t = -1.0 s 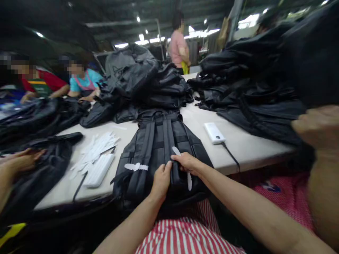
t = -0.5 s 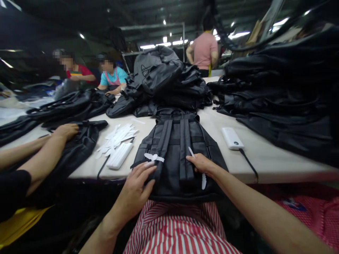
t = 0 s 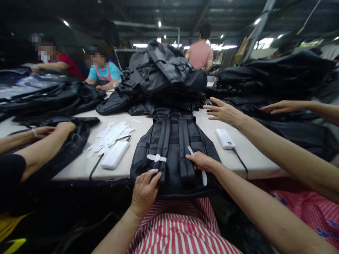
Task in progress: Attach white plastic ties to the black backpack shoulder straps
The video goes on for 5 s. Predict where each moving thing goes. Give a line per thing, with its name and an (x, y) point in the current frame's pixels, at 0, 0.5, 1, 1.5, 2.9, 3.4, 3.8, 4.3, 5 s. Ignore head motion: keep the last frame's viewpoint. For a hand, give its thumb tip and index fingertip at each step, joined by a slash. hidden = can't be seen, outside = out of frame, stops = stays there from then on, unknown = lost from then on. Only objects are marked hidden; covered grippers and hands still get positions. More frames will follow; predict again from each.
white plastic tie: (199, 163) (198, 163) (199, 164) (198, 167) (200, 153) (218, 146) (216, 153) (219, 152) (208, 159)
left hand: (155, 183)/(160, 174) (164, 183)/(167, 172) (184, 159)/(185, 159) (187, 161)/(187, 158) (193, 163)/(193, 161) (190, 161)/(189, 158) (191, 160)/(190, 157) (190, 159)/(190, 158) (187, 156)/(187, 158)
right hand: (186, 156)/(190, 164) (187, 158)/(190, 164) (187, 159)/(192, 165) (187, 159)/(190, 165) (193, 151)/(191, 153) (210, 142)/(209, 151) (211, 147)/(209, 151) (213, 151)/(209, 148) (205, 163)/(199, 146)

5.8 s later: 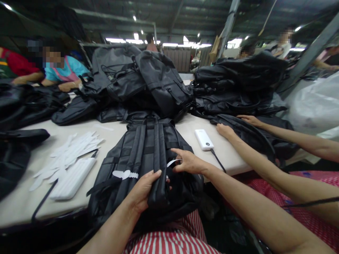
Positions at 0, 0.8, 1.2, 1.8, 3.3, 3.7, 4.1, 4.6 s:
white plastic tie: (180, 162) (187, 166) (187, 168) (197, 174) (191, 162) (184, 169) (189, 163) (190, 169)
left hand: (162, 172)/(163, 174) (160, 175)/(160, 177) (159, 175)/(160, 177) (157, 174)/(157, 175) (161, 175)/(162, 172) (161, 175)/(162, 175) (158, 174)/(160, 175) (158, 175)/(155, 169)
right hand: (174, 170)/(170, 148) (178, 169)/(177, 162) (179, 172)/(183, 173) (186, 175)/(189, 174) (190, 160)/(185, 150) (181, 164)/(178, 155) (181, 162)/(180, 158) (189, 174)/(186, 159)

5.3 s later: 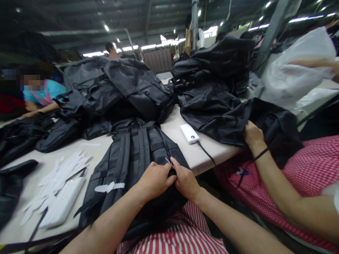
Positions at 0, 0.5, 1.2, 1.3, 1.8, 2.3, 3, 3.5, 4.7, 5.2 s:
white plastic tie: (173, 167) (176, 167) (176, 167) (176, 167) (177, 166) (170, 185) (166, 185) (197, 179) (161, 168) (157, 163)
black backpack: (139, 176) (138, 176) (139, 176) (138, 177) (137, 176) (136, 178) (136, 178) (134, 179) stops
left hand: (176, 177)/(172, 173) (164, 187)/(160, 184) (152, 183)/(151, 176) (136, 183)/(135, 177) (156, 198)/(154, 182) (158, 199)/(158, 197) (156, 205)/(153, 206) (144, 201)/(142, 190) (145, 187)/(148, 182) (145, 190)/(146, 187)
right hand: (178, 176)/(172, 158) (178, 171)/(176, 157) (178, 172)/(174, 159) (178, 171)/(175, 159) (177, 170)/(174, 161) (172, 185)/(163, 166) (169, 182)/(162, 171) (190, 176)/(185, 168) (150, 163)/(151, 166) (145, 161)/(148, 165)

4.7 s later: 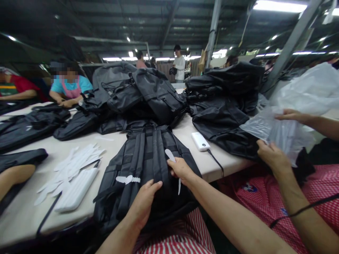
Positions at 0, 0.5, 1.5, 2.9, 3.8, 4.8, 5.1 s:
white plastic tie: (176, 168) (173, 163) (176, 167) (175, 168) (173, 167) (175, 173) (173, 183)
left hand: (164, 182)/(164, 179) (162, 185)/(162, 184) (159, 191)/(159, 184) (161, 173)/(162, 177) (166, 173)/(168, 172) (146, 177)/(151, 178) (148, 177)/(151, 181)
right hand: (167, 161)/(167, 164) (162, 159)/(164, 163) (164, 169)/(168, 168) (162, 167)/(166, 169) (162, 163)/(165, 165) (166, 167)/(163, 160) (164, 175)/(162, 172)

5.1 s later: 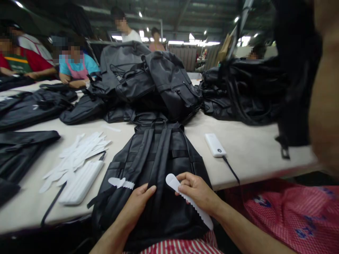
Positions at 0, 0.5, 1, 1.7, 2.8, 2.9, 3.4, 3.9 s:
white plastic tie: (189, 199) (186, 210) (165, 190) (155, 185) (160, 185) (159, 185) (153, 182) (154, 181)
black backpack: (154, 181) (155, 181) (152, 177) (147, 177) (150, 183) (151, 182) (152, 183) (156, 181)
left hand: (159, 186)/(162, 189) (158, 186)/(160, 190) (160, 186)/(151, 174) (159, 187)/(160, 185) (159, 186)/(160, 186) (160, 187)/(160, 186) (159, 187)/(159, 178) (152, 180)/(153, 185)
right hand: (179, 187)/(175, 182) (178, 197)/(171, 198) (163, 186)/(159, 182) (165, 188)/(164, 183) (176, 183)/(173, 184) (175, 182)/(172, 184) (157, 182)/(155, 183) (159, 180)/(158, 183)

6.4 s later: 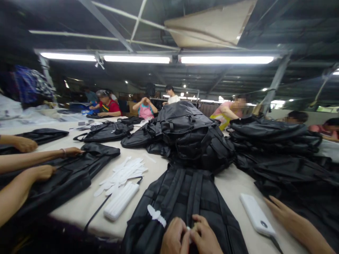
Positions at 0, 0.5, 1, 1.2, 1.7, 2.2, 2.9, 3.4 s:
right hand: (192, 230)/(191, 239) (197, 235)/(197, 243) (195, 233)/(196, 233) (192, 231)/(194, 234) (193, 234)/(193, 232) (194, 234)/(194, 232) (198, 240)/(199, 229) (202, 230)/(203, 228)

